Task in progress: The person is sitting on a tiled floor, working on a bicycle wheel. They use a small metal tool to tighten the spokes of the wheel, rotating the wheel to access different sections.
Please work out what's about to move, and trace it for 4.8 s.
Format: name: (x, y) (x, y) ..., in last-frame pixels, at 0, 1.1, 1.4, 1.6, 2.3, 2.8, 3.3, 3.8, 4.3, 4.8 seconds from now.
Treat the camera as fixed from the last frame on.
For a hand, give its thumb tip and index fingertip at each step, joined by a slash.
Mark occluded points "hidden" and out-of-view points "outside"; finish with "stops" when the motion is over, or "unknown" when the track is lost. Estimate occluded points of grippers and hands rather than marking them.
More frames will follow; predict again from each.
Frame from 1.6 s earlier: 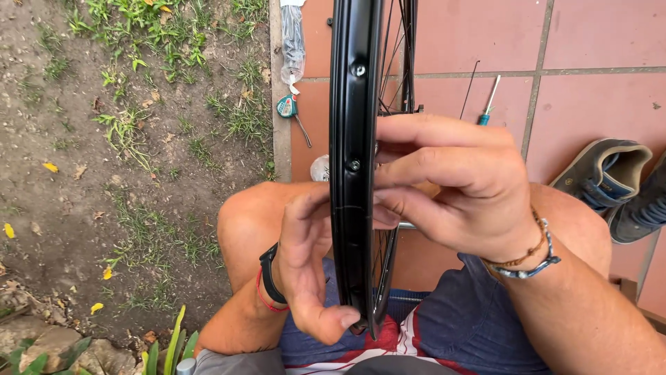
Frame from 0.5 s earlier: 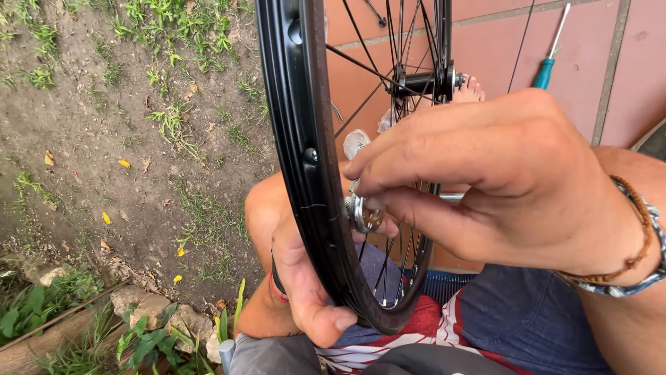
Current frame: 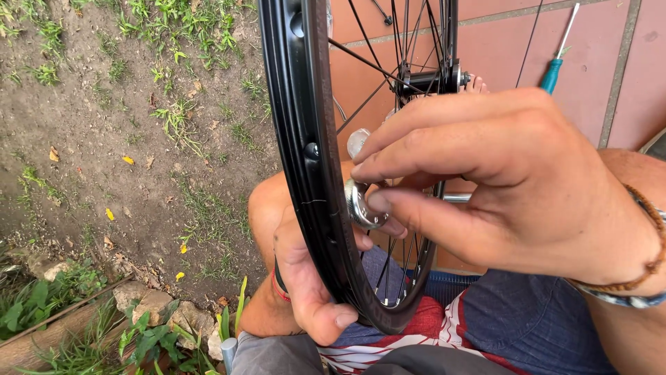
black spoked bicycle wheel: (317, 161) (351, 174) (330, 175) (312, 173) (336, 171) (336, 174) (334, 166) (310, 166) (279, 157) (271, 155)
round silver spoke wrench: (364, 203) (392, 241) (375, 231) (368, 221) (388, 238) (379, 213) (375, 225) (373, 153) (364, 151) (347, 158)
left hand: (352, 311)/(365, 241) (366, 338)/(391, 293) (351, 326)/(378, 282) (345, 330)/(375, 277) (366, 340)/(392, 277) (367, 328)/(392, 272) (366, 325)/(386, 279) (343, 348)/(382, 293) (353, 313)/(367, 234) (348, 302)/(269, 216)
right hand: (376, 198)/(363, 179) (365, 242)/(368, 243) (374, 265)/(362, 228) (344, 215)/(387, 219) (380, 215)/(386, 217) (369, 220)/(399, 202) (384, 253)/(403, 231) (375, 205)/(379, 186) (366, 188)/(392, 164) (343, 192)/(368, 171)

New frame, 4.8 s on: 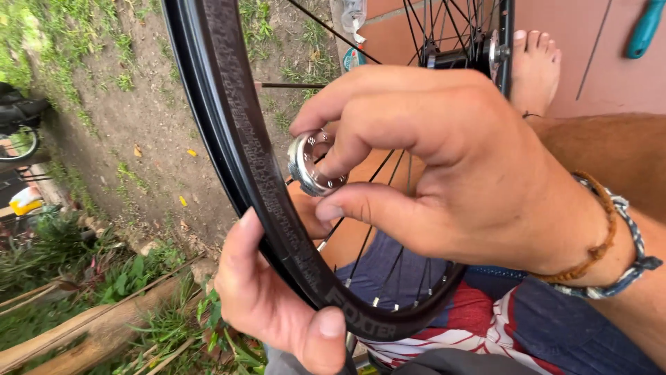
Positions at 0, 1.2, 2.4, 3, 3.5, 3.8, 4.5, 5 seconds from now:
black spoked bicycle wheel: (246, 161) (254, 177) (288, 176) (265, 166) (271, 157) (260, 155) (262, 150) (251, 147)
round silver spoke wrench: (316, 162) (313, 183) (354, 227) (328, 206) (340, 212) (333, 210) (330, 200) (327, 205)
left hand: (329, 312)/(248, 223) (343, 284)/(248, 231) (373, 312)/(305, 268) (357, 306)/(273, 259) (362, 309)/(287, 264) (353, 306)/(276, 266) (355, 304)/(277, 259) (350, 302)/(273, 261)
right hand: (316, 199)/(340, 177) (285, 217)/(311, 173) (336, 214)/(318, 209) (330, 222)/(359, 201) (336, 239)/(332, 204) (341, 243)/(353, 218) (326, 237)/(326, 188) (342, 208)/(331, 220)

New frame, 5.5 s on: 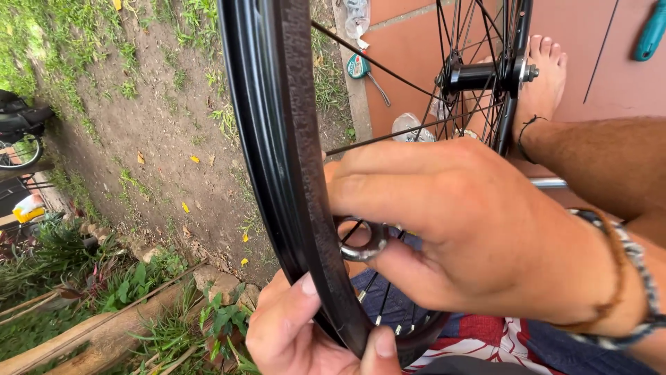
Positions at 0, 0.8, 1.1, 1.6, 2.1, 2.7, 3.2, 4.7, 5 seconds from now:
black spoked bicycle wheel: (289, 167) (282, 168) (291, 165) (261, 163) (278, 153) (232, 117) (262, 151) (306, 155) (284, 147)
round silver spoke wrench: (360, 236) (351, 230) (352, 231) (317, 200) (355, 231) (338, 207) (325, 201) (369, 248) (344, 223)
left hand: (381, 330)/(308, 288) (371, 331)/(302, 287) (373, 335)/(305, 285) (348, 308)/(271, 263) (378, 329)/(298, 283) (369, 323)/(271, 264) (350, 315)/(285, 257) (383, 365)/(325, 302) (371, 332)/(304, 280)
right hand: (394, 238)/(310, 211) (391, 234)/(317, 190) (353, 245)/(325, 213) (335, 227)/(344, 217) (370, 231)/(316, 204) (324, 203)/(329, 186) (339, 245)/(325, 194) (341, 225)/(334, 227) (355, 215)/(325, 200)

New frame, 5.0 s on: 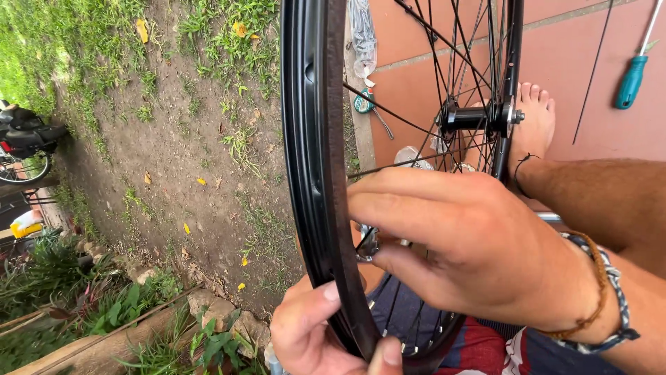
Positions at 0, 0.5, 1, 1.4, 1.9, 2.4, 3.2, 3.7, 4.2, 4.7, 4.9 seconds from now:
black spoked bicycle wheel: (317, 177) (314, 185) (360, 171) (363, 202) (307, 196) (333, 194) (318, 187) (359, 192) (364, 192) (369, 185) (365, 190)
round silver spoke wrench: (366, 243) (359, 238) (344, 268) (395, 254) (361, 230) (384, 242) (370, 220) (399, 239) (371, 248) (383, 241) (397, 235)
left hand: (389, 339)/(330, 292) (383, 334)/(326, 288) (390, 356)/(326, 283) (375, 352)/(323, 281) (360, 326)/(285, 250) (362, 332)/(316, 274) (364, 328)/(302, 250) (381, 336)/(340, 266) (385, 334)/(334, 246) (392, 338)/(335, 229) (390, 336)/(326, 236)
right hand: (375, 237)/(351, 223) (368, 255)/(360, 221) (368, 268)/(384, 231) (376, 280)/(385, 242) (356, 271)/(375, 240) (374, 245)/(382, 231) (396, 254)/(407, 243) (381, 221)/(396, 231) (367, 254)/(369, 247) (367, 264)/(403, 236) (379, 243)/(427, 239)

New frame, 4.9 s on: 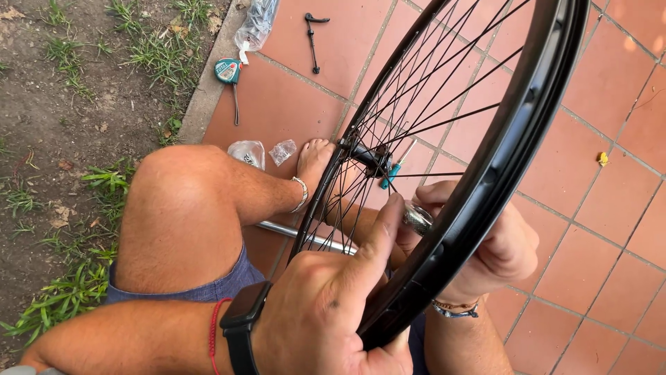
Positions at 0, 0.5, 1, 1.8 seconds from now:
black spoked bicycle wheel: (491, 172) (469, 161) (458, 170) (380, 161)
round silver spoke wrench: (416, 217) (403, 211) (404, 197) (492, 139)
left hand: (380, 307)/(395, 195) (366, 303)/(384, 183) (383, 301)/(399, 196) (393, 289)/(404, 203)
right hand: (398, 219)/(441, 227) (417, 236)/(428, 234) (412, 238)/(417, 215) (471, 153)/(506, 113)

